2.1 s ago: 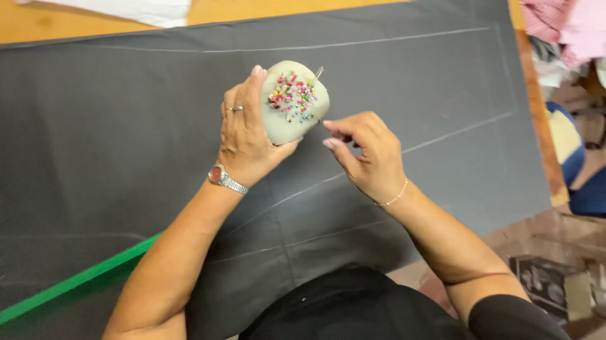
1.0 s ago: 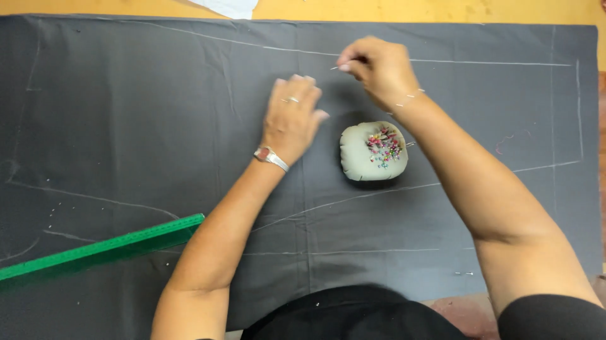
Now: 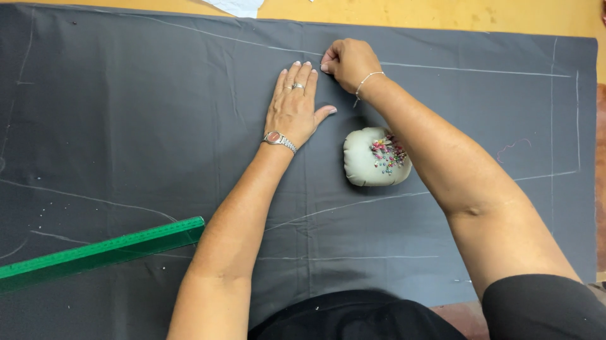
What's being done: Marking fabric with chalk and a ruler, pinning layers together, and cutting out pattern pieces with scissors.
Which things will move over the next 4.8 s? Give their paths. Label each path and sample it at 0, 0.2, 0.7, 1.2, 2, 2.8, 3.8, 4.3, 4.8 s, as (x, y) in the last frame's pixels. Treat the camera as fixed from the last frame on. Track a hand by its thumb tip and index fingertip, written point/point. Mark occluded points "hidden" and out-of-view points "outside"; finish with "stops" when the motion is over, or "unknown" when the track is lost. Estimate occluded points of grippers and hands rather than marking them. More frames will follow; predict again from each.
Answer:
dark-headed sewing pin: hidden hidden hidden hidden hidden hidden (389, 168) (365, 208) (396, 206)
left hand: (334, 108)/(315, 71) (334, 109)/(316, 71) (331, 108)/(318, 75) (331, 108)/(317, 75) (339, 113)/(326, 67) (329, 208)/(317, 159) (327, 232)/(310, 193) (316, 229)/(309, 211) (304, 245)/(296, 221)
right hand: (327, 65)/(328, 68) (327, 67)/(327, 69) (322, 68)/(324, 66) (332, 64)/(326, 66) (344, 63)/(339, 37) (390, 176)/(394, 172) (395, 167)/(401, 169) (377, 204)/(376, 203) (405, 221)/(399, 206)

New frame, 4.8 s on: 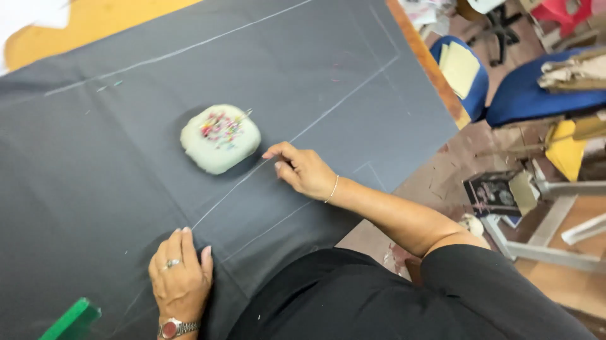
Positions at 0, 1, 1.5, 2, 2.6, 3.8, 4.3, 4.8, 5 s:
chalk-marked dark gray fabric: (142, 203) (142, 203) (142, 203) (150, 195) (127, 208) hidden hidden (166, 216) (166, 216)
dark-headed sewing pin: (264, 159) (263, 191) (241, 211) (246, 214) stops
left hand: (206, 245)/(186, 230) (251, 255)/(198, 222) (218, 238)/(188, 213) (209, 245)/(175, 220) (209, 246)/(166, 215) (213, 249)/(151, 206) (225, 263)/(196, 225) (213, 261)/(200, 240) (220, 255)/(203, 238)
right hand: (281, 166)/(268, 157) (269, 181)/(259, 177) (250, 205)/(245, 205) (403, 47)/(409, 48) (393, 24)/(395, 21) unknown

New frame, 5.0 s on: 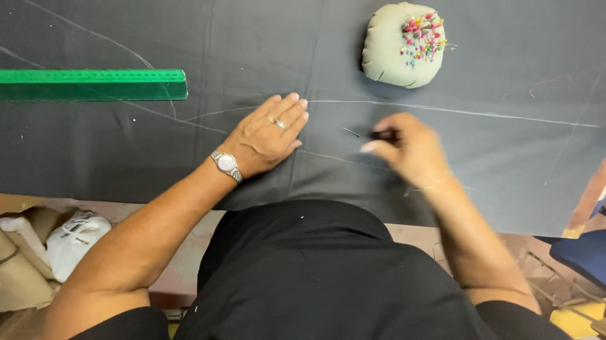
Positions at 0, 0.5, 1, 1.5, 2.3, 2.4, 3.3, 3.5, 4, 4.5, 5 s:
dark-headed sewing pin: (351, 131) (350, 136) (345, 130) (324, 92) (322, 93) (321, 93) (319, 97) (316, 97) stops
left hand: (305, 140)/(308, 114) (312, 154)/(310, 120) (315, 160)/(311, 117) (322, 153)/(314, 109) (323, 152)/(315, 110) stops
right hand: (364, 146)/(378, 129) (354, 136)/(369, 133) (351, 133)/(361, 131) (331, 87)/(338, 90) (328, 92)/(336, 96) (327, 92)/(335, 96) (324, 95)/(330, 96) (323, 97)/(328, 96) (320, 96)/(326, 96) (321, 94)/(333, 97) (322, 95)/(328, 92)

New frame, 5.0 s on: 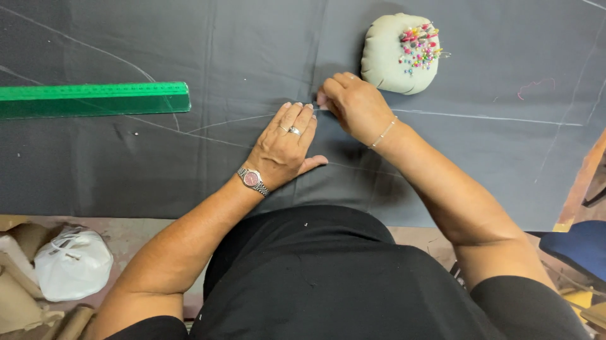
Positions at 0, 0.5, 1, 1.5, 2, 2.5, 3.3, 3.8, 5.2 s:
white-headed sewing pin: hidden hidden hidden hidden hidden hidden hidden (513, 118) (499, 62)
left hand: (329, 157)/(313, 117) (330, 156)/(313, 117) (330, 155)/(314, 117) (330, 153)/(313, 116) (329, 152)/(313, 117) (336, 175)/(336, 111) (369, 168)/(385, 117) (440, 121)/(428, 76) (490, 28)/outside
right hand: (325, 104)/(331, 102) (329, 99)/(337, 103) (326, 101)/(335, 106) (326, 98)/(340, 97) (317, 104)/(333, 100) (425, 80)/(433, 79) (372, 63)/(388, 53) (497, 130)/(493, 122) (494, 58)/(495, 58)

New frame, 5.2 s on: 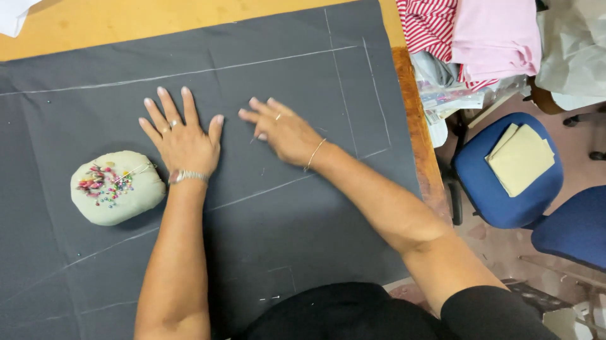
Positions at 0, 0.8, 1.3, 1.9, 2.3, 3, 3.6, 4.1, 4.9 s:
chalk-marked dark gray fabric: (123, 227) (123, 227) (123, 227) (178, 178) (178, 177) (183, 208) (221, 245) (213, 234) (167, 256)
white-headed sewing pin: (253, 139) (378, 115) (368, 110) (369, 113) (358, 108) (378, 126) stops
left hand: (223, 118)/(185, 91) (369, 155)/(364, 117) (370, 158)/(357, 110) (367, 153)/(359, 112) (360, 148)/(359, 116) (332, 156)/(340, 139) (178, 277)/(130, 253) outside outside
right hand: (255, 134)/(257, 133) (381, 120)/(381, 115) (373, 114)/(372, 113) (373, 114)/(380, 116) (363, 112)/(371, 117) (392, 168)/(385, 149) (405, 184)/(408, 172) (438, 248)/(422, 231) (423, 282)/(426, 269)

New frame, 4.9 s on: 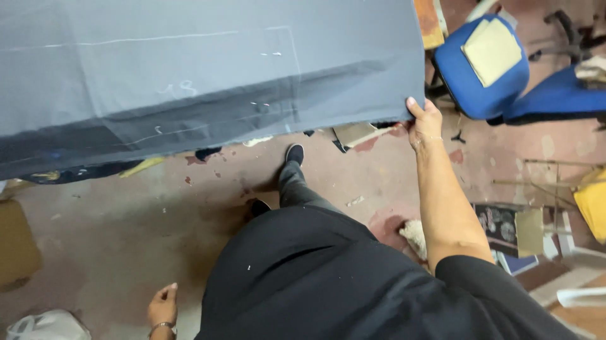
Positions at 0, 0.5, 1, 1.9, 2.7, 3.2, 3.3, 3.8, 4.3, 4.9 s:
chalk-marked dark gray fabric: (161, 61) (106, 11) outside outside outside outside outside outside stops
left hand: (175, 283)/(174, 285) (183, 259)/(183, 261) outside outside outside outside outside outside outside outside
right hand: (407, 97)/(409, 92) (405, 44)/(408, 39) outside outside outside unknown

